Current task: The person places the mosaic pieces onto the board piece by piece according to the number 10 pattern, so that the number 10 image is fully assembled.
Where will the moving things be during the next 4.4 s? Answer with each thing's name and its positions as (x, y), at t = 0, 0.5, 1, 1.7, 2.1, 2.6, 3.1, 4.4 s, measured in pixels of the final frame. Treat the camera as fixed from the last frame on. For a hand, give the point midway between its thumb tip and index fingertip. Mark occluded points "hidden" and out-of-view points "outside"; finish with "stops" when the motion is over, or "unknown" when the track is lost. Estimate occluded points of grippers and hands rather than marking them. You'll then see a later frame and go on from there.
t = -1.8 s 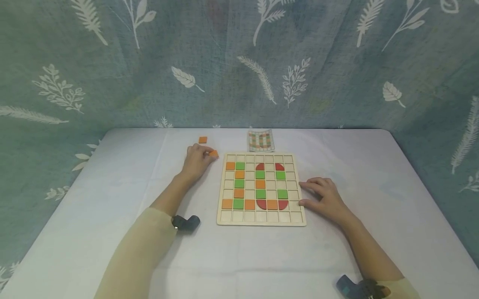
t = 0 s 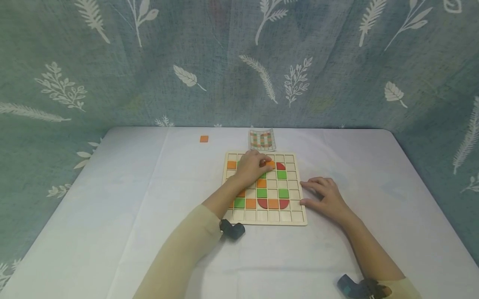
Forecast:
orange square mosaic tile: (204, 139) (204, 139) (204, 139) (204, 139) (204, 139) (205, 148) (212, 156) (279, 181)
left hand: (264, 164) (263, 164) (248, 153) (205, 139) (197, 138) (198, 148) (205, 157) (272, 182)

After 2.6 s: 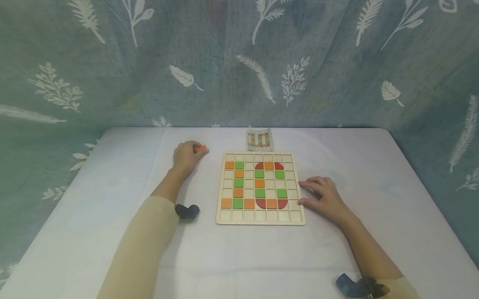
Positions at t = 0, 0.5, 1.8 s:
orange square mosaic tile: (203, 149) (210, 157) (277, 181)
left hand: (195, 148) (203, 157) (270, 182)

